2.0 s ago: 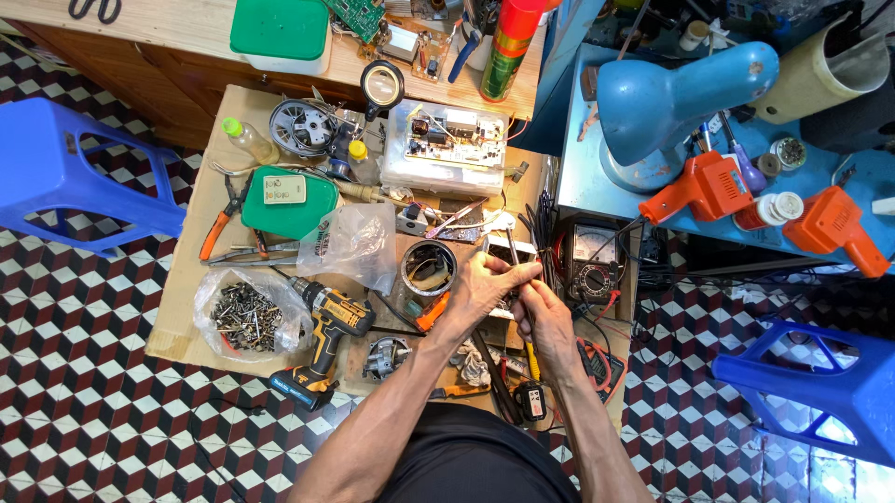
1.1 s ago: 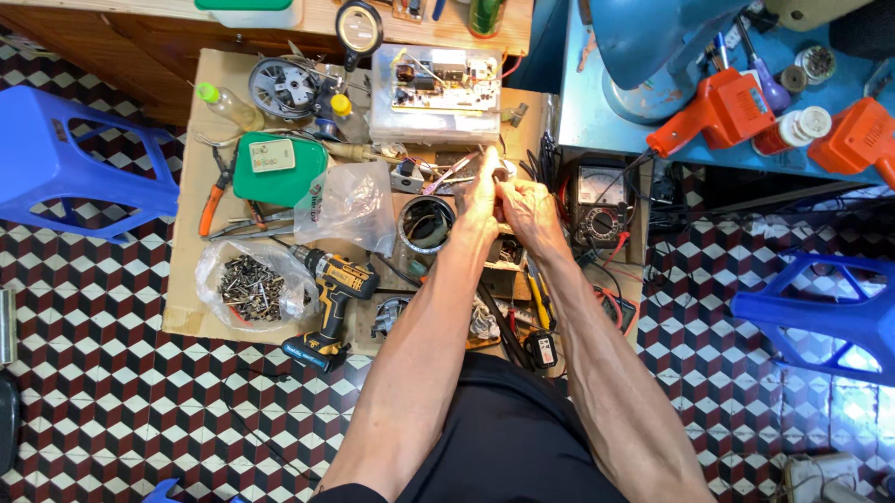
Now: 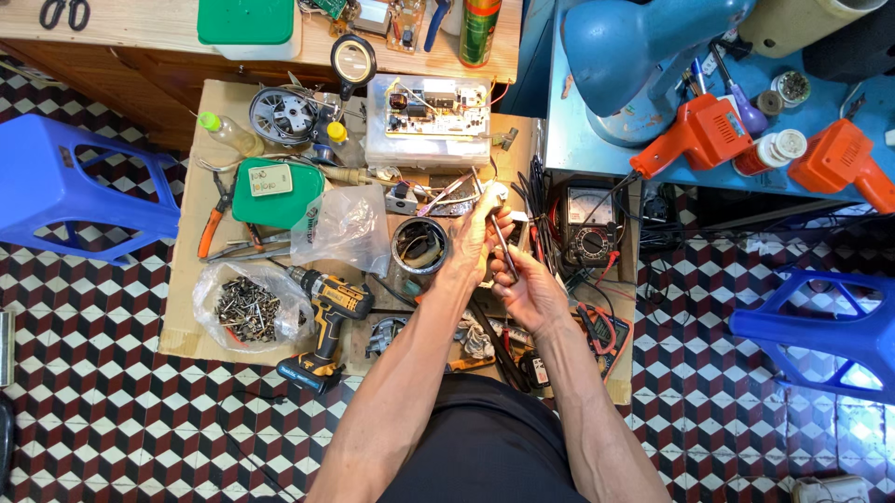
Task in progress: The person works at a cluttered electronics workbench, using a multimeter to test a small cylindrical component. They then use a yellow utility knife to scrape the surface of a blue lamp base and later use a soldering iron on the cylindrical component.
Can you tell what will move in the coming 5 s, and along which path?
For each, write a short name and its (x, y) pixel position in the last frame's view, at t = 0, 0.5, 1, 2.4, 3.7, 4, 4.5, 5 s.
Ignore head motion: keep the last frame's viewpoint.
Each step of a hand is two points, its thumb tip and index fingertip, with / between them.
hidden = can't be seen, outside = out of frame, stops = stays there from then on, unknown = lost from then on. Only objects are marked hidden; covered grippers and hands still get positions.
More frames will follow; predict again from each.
metal motor rotor with long shaft: (496, 231) (492, 236) (491, 239) (492, 238) (482, 241) (474, 249) (450, 274) (433, 307)
left hand: (491, 195)/(499, 204) (487, 208)/(492, 213) (480, 209)/(486, 216) (474, 211)/(494, 218) (471, 224)/(482, 226) (480, 247)/(480, 245) (434, 275)/(438, 273) (417, 306)/(425, 307)
right hand: (513, 247)/(501, 254) (503, 260)/(498, 266) (511, 260)/(509, 262) (513, 267)/(500, 271) (510, 276)/(512, 275) (533, 272)/(532, 269) (525, 305)/(518, 298) (514, 305)/(518, 299)

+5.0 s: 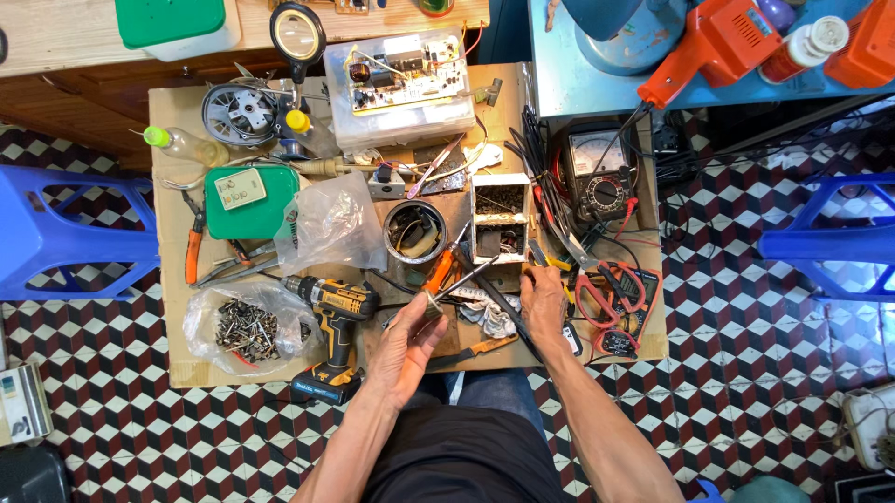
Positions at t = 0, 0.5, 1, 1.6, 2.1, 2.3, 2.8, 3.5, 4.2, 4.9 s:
metal motor rotor with long shaft: (435, 300) (489, 301) (526, 281) (505, 262) (516, 261) (519, 268) (516, 277) (510, 264) (536, 273) (531, 270)
left hand: (417, 303)/(427, 301) (491, 309)/(482, 281) (502, 242)/(526, 245) (476, 228)/(489, 224) (480, 223)/(491, 220) (482, 224)/(491, 218) (481, 226)/(496, 224) (487, 225)/(503, 233) (511, 223)/(531, 219) (524, 224)/(529, 226)
right hand: (523, 277)/(526, 269) (494, 283)/(480, 277) (531, 286)/(513, 288) (499, 269)/(493, 279) (508, 256)/(499, 268) (524, 251)/(505, 266) (504, 267)/(505, 287) (496, 287)/(523, 276) (542, 258)/(521, 270) (528, 274)/(514, 254)

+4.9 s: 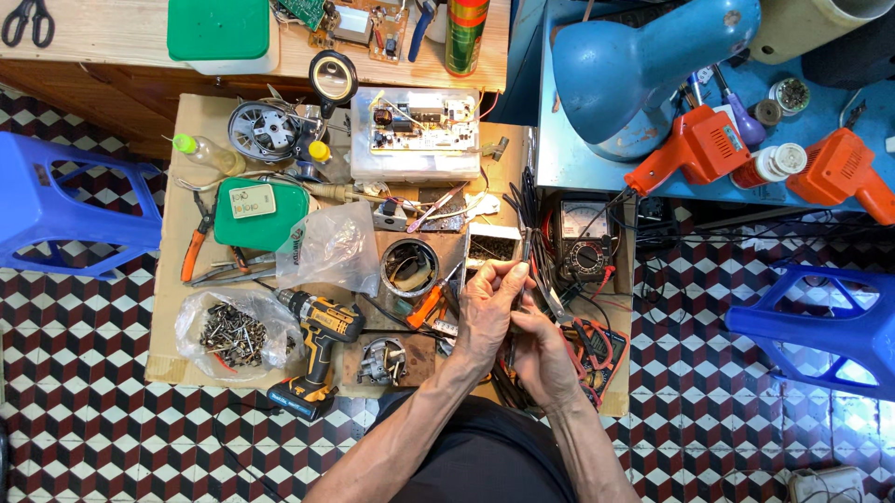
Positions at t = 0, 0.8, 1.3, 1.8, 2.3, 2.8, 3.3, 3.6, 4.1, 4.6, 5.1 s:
metal motor rotor with long shaft: (523, 310) (533, 313) (527, 294) (524, 293) (524, 294) (530, 294) (526, 288) (525, 288) (511, 280) (534, 251) (532, 250)
left hand: (523, 267)/(526, 269) (524, 265)/(525, 267) (523, 249)/(529, 251) (515, 247)/(525, 245) (510, 247)/(519, 246) (508, 252)/(520, 250) (500, 247)/(517, 240) (497, 248)/(516, 240) (488, 237)/(505, 233) (508, 212)/(522, 205) (510, 208)/(525, 204)
right hand: (520, 313)/(509, 293) (551, 302)/(519, 301) (540, 285)/(516, 297) (538, 278)/(505, 303) (531, 285)/(511, 307) (512, 293)/(529, 307) (510, 297)/(513, 290) (501, 300)/(529, 277) (520, 280)/(512, 280) (517, 261)/(532, 257) (522, 251)/(518, 250)

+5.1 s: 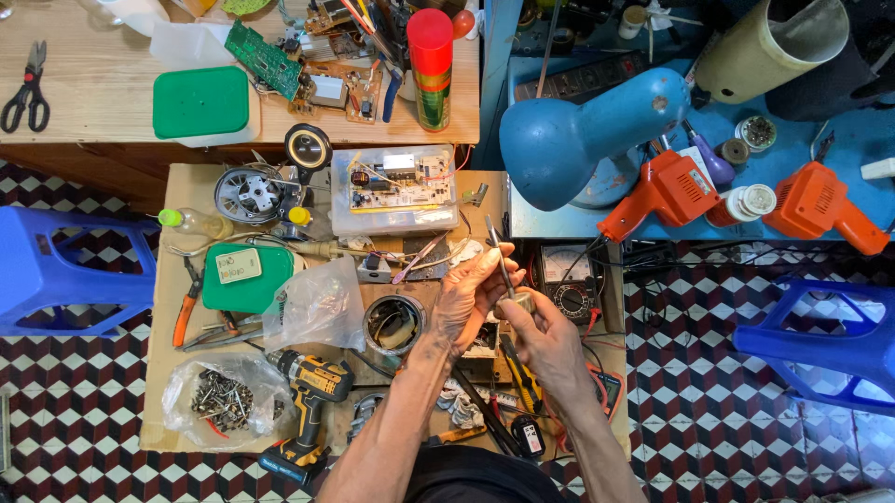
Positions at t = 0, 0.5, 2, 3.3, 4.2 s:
metal motor rotor with long shaft: (516, 296) (521, 300) (496, 293) (496, 310) (495, 307)
left hand: (491, 257)/(506, 250) (494, 258)/(512, 250) (512, 270)/(515, 262) (511, 281)/(517, 270) (513, 280)/(515, 281)
right hand: (504, 301)/(503, 297) (500, 316)/(537, 302) (522, 274)/(523, 254) (525, 281)/(527, 268) (522, 284)/(532, 282)

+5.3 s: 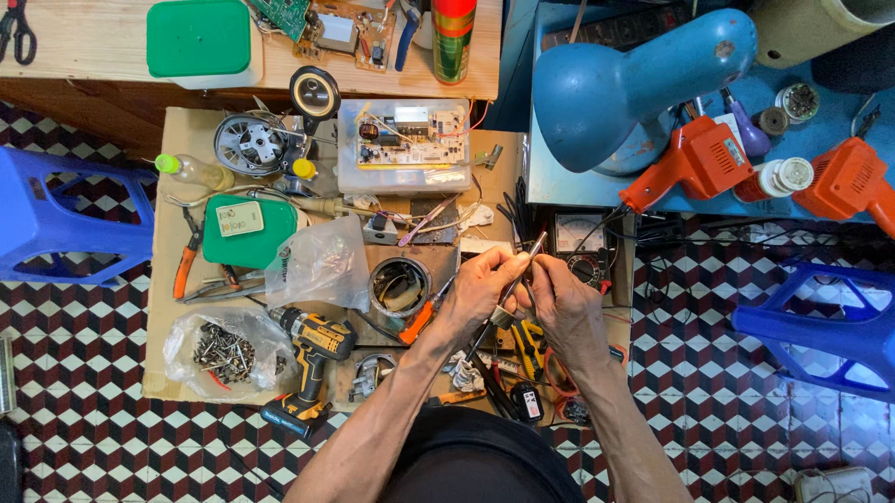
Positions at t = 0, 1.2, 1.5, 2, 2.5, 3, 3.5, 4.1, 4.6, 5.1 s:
metal motor rotor with long shaft: (502, 307) (504, 304) (504, 303) (505, 301) (508, 304) (508, 301) (504, 296) (508, 296) (502, 295) (523, 300)
right hand: (533, 274)/(536, 261) (527, 264)/(526, 259) (532, 266)/(533, 258) (515, 273)/(522, 255) (527, 265)/(530, 262) (528, 260)/(527, 259) (525, 258)/(526, 255) (525, 253)/(524, 254) (529, 258)/(528, 252) (543, 254)/(541, 249)

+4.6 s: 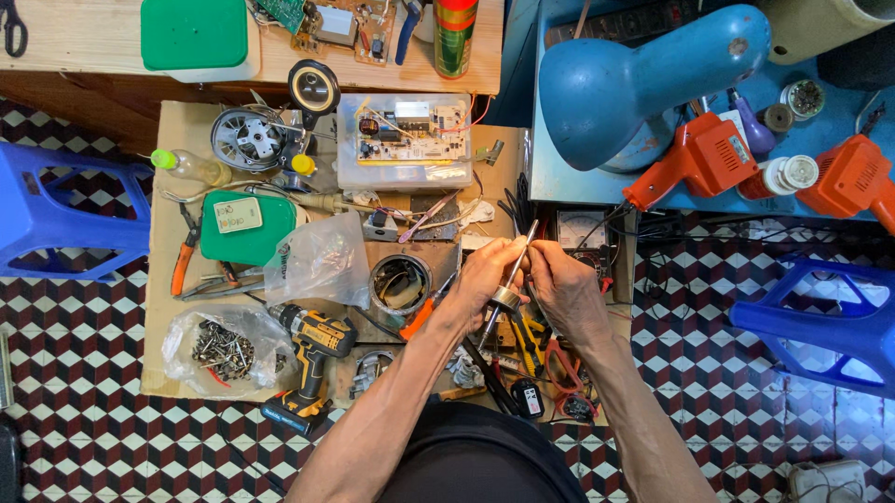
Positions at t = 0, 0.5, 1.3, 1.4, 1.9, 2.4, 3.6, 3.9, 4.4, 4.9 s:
metal motor rotor with long shaft: (505, 292) (526, 296) (527, 285) (528, 286) (527, 267) (526, 264) (535, 265) (532, 267) (504, 263) (500, 281)
left hand: (518, 240)/(523, 260) (529, 241)/(534, 264) (513, 233)/(532, 242) (519, 235)/(533, 239) (529, 224)/(530, 223) (523, 219)/(530, 216) (523, 220)/(531, 218) (519, 220)/(527, 217) (511, 212)/(528, 213) (509, 234)/(513, 234)
right hand: (532, 254)/(532, 248) (547, 251)/(544, 245) (541, 272)/(517, 275) (548, 270)/(521, 275) (536, 261)/(526, 255) (549, 253)/(521, 255) (529, 261)/(525, 264) (513, 268)/(533, 252) (528, 281)/(532, 263) (537, 234)/(540, 225)

